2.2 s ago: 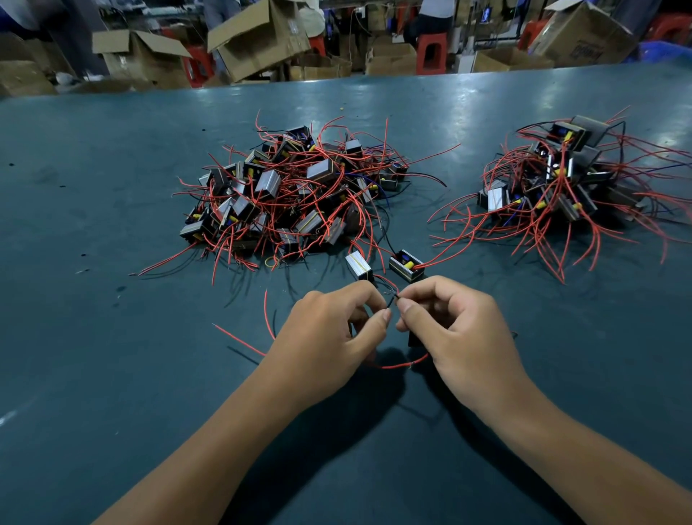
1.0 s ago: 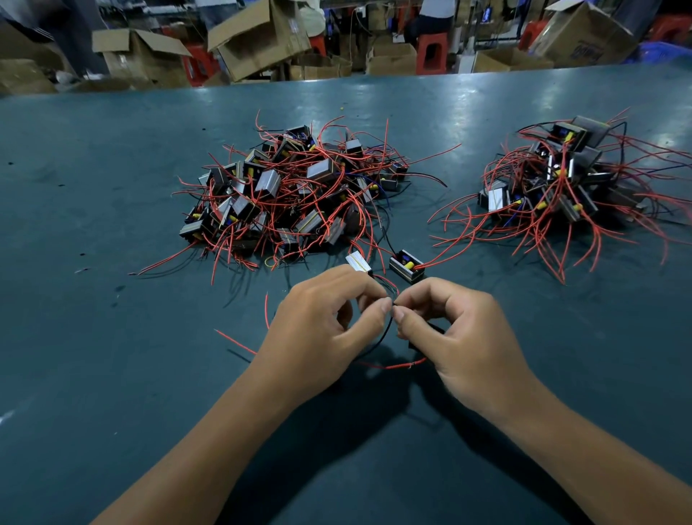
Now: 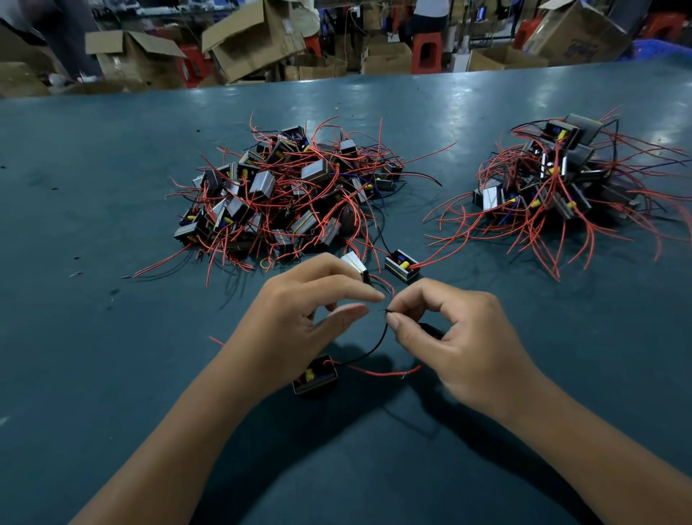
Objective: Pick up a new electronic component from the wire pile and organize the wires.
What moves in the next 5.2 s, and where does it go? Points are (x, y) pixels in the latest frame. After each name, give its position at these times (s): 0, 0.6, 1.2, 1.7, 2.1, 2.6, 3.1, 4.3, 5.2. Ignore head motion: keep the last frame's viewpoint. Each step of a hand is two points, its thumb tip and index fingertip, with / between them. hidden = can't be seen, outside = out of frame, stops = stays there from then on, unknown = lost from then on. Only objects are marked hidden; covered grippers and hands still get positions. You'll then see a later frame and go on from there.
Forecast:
small metal-cased module with red and black wires: (315, 375) (309, 379) (322, 384) (310, 387) (308, 386) (312, 391) (327, 387) (330, 383) (316, 382)
small metal-cased module with red and black wires: (431, 332) (430, 341) (432, 340) (426, 342) (425, 344) (425, 345) (424, 343) (431, 343) (430, 347)
left hand: (364, 303)/(375, 292) (373, 317)/(376, 310) (383, 312)/(375, 321) (373, 312)/(373, 330) (380, 325)/(380, 315) (384, 319)/(376, 324) (380, 318)/(362, 347) (385, 302)/(375, 327) (381, 319)/(377, 311)
right hand: (389, 318)/(394, 324) (385, 330)/(388, 334) (388, 326)/(391, 330) (387, 327)/(391, 332) (387, 332)/(387, 335) (389, 323)/(393, 329) (396, 312)/(402, 327) stops

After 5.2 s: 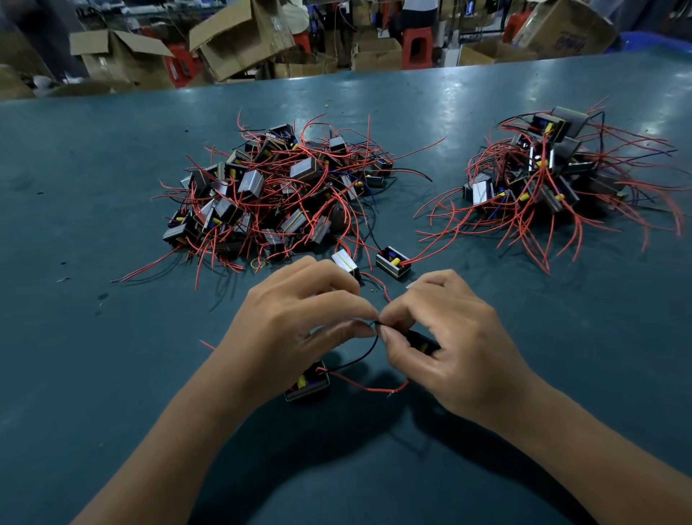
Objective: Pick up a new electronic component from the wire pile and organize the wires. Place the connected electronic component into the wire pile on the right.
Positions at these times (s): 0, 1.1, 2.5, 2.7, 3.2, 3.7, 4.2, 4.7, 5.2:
small metal-cased module with red and black wires: (308, 382) (305, 388) hidden (304, 365) (352, 316) (372, 310) (435, 285) (529, 104) (542, 114)
small metal-cased module with red and black wires: (422, 344) (414, 349) (439, 336) (437, 337) (406, 304) (397, 304) (451, 286) (532, 97) (547, 103)
left hand: (372, 317)/(368, 309) (368, 326)/(358, 339) (359, 342)/(354, 337) (335, 380)/(315, 325) (363, 303)/(352, 305) (387, 307)/(353, 303) (387, 303)/(380, 305) (376, 305)/(370, 322) (366, 299)/(360, 319)
right hand: (390, 316)/(391, 324) (382, 321)/(386, 331) (394, 326)/(399, 324) (403, 356)/(406, 304) (394, 300)/(404, 287) (372, 336)/(377, 290) (410, 302)/(415, 267) (510, 129)/(535, 93) (512, 89)/(532, 71)

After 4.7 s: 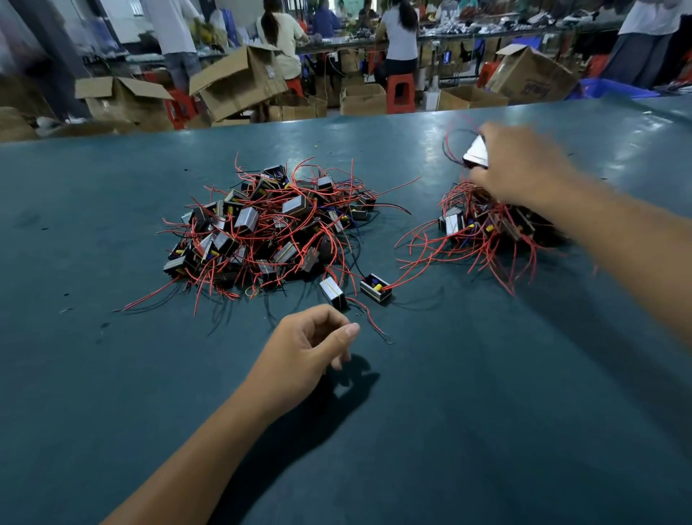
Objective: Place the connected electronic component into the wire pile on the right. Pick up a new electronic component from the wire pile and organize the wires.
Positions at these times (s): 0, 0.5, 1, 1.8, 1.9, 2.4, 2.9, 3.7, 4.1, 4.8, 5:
small metal-cased module with red and black wires: (477, 155) (490, 164) (503, 173) stops
small metal-cased module with red and black wires: (479, 149) (493, 156) (508, 162) stops
small ribbed silver module with red and black wires: (333, 292) (333, 292) (323, 287) (328, 318) (329, 317) (322, 329) (312, 333) (324, 363) (328, 389) (318, 367) (310, 365)
left hand: (355, 327)/(350, 342) (346, 321)/(341, 340) (319, 311)/(307, 332) (322, 323)/(335, 306) (323, 322)/(336, 307) (330, 339)/(328, 324) (320, 331)/(314, 324) (341, 339)/(347, 339) (342, 358)/(346, 366) (343, 375)/(335, 361) (332, 376)/(328, 358)
right hand: (470, 172)/(488, 142) (468, 140)/(484, 125) (320, 290)/(344, 274) (435, 259)/(423, 253) (453, 247)/(439, 243) (394, 299)/(388, 298) (385, 325)/(388, 334) (384, 323)/(386, 326) (384, 326)/(384, 328) (391, 356)/(397, 358) (382, 275)/(380, 280)

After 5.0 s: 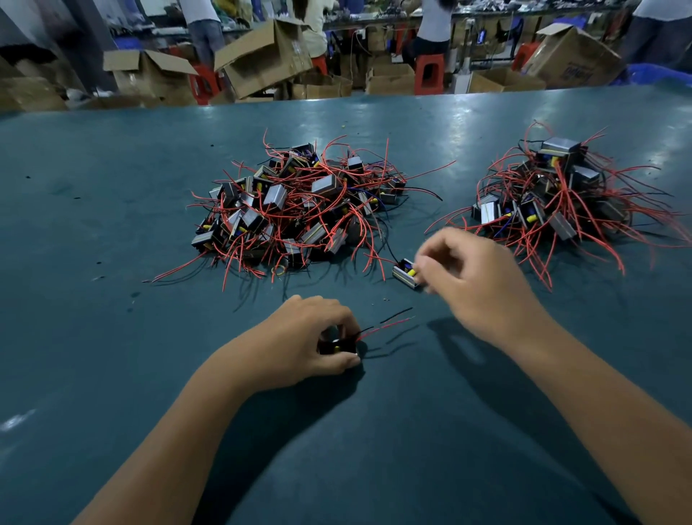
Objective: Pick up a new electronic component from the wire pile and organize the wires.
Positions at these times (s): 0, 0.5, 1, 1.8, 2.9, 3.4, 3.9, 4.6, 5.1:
small ribbed silver module with red and black wires: (339, 346) (320, 347) (320, 347) (320, 347) hidden hidden hidden (357, 336) (362, 334)
small open module with yellow part and wires: (408, 274) (417, 300) (424, 315) (444, 334) stops
left hand: (361, 359)/(357, 340) (353, 303)/(346, 290) (390, 334)/(387, 329) (348, 293)/(357, 288) (410, 351)/(403, 340) (378, 332)/(378, 332) (371, 325)/(371, 327) (388, 322)/(380, 322) (391, 319)/(382, 325)
right hand: (420, 259)/(418, 264) (413, 309)/(412, 273) (432, 335)/(422, 288) (440, 343)/(431, 328) (430, 317)/(436, 310) (436, 319)/(433, 313) (412, 336)/(407, 311) (408, 321)/(405, 320) (403, 320)/(399, 320)

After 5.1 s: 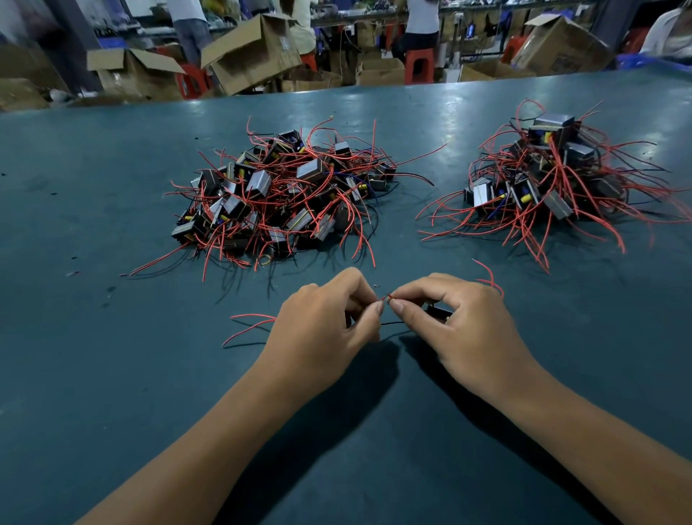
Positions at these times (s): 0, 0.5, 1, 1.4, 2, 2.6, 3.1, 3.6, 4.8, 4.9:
small ribbed silver module with red and black wires: (350, 320) hidden hidden hidden (357, 320) (357, 320) hidden hidden (347, 353) (347, 353)
left hand: (381, 304)/(371, 310) (384, 303)/(376, 313) (384, 304)/(376, 315) (384, 308)/(378, 312) (381, 303)/(379, 302) (380, 304)/(380, 304) (375, 302)/(377, 302) (387, 297)/(384, 302) (371, 314)/(371, 321) (371, 312)/(371, 318)
right hand: (393, 304)/(389, 304) (395, 300)/(389, 302) (393, 300)/(389, 301) (393, 302)/(393, 305) (391, 299)/(392, 303) (394, 296)/(394, 300) (394, 293)/(392, 297) (390, 308)/(391, 309) (406, 326)/(415, 314) (410, 323)/(418, 318)

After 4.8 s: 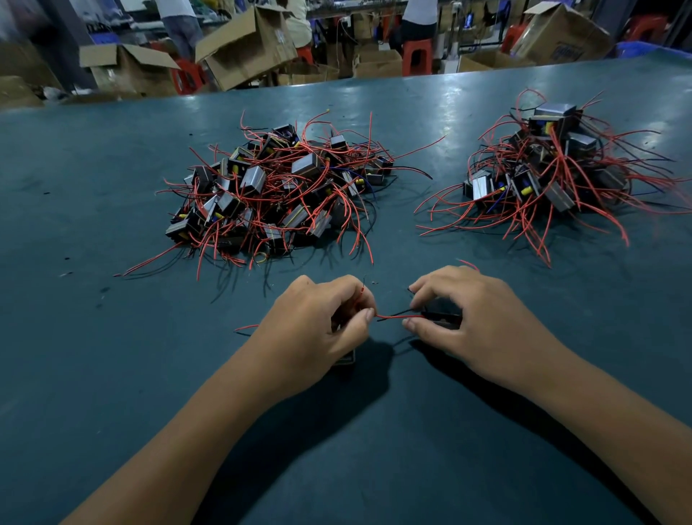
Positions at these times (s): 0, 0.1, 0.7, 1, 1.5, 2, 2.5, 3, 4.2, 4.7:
small ribbed silver module with red and black wires: (345, 353) (345, 353) (326, 316) hidden hidden hidden hidden hidden hidden (296, 338)
small open module with yellow part and wires: (444, 318) (446, 318) (452, 314) (447, 320) (449, 324) (442, 327) (446, 325) (436, 331) hidden (457, 309)
left hand: (369, 313)/(369, 319) (369, 310)/(369, 317) (362, 310)/(357, 286) (383, 315)/(385, 289) (381, 311)/(381, 313) (387, 318)/(378, 322) (378, 309)/(378, 315) (371, 301)/(371, 306) (372, 303)/(370, 308) (327, 359)/(311, 336)
right hand: (406, 324)/(415, 311) (410, 321)/(418, 316) (412, 318)/(414, 303) (406, 317)/(404, 318) (406, 314)/(407, 316) (400, 319)/(405, 324) (404, 318)/(407, 321) (391, 314)/(396, 318) (394, 300)/(394, 302) (425, 322)/(445, 308)

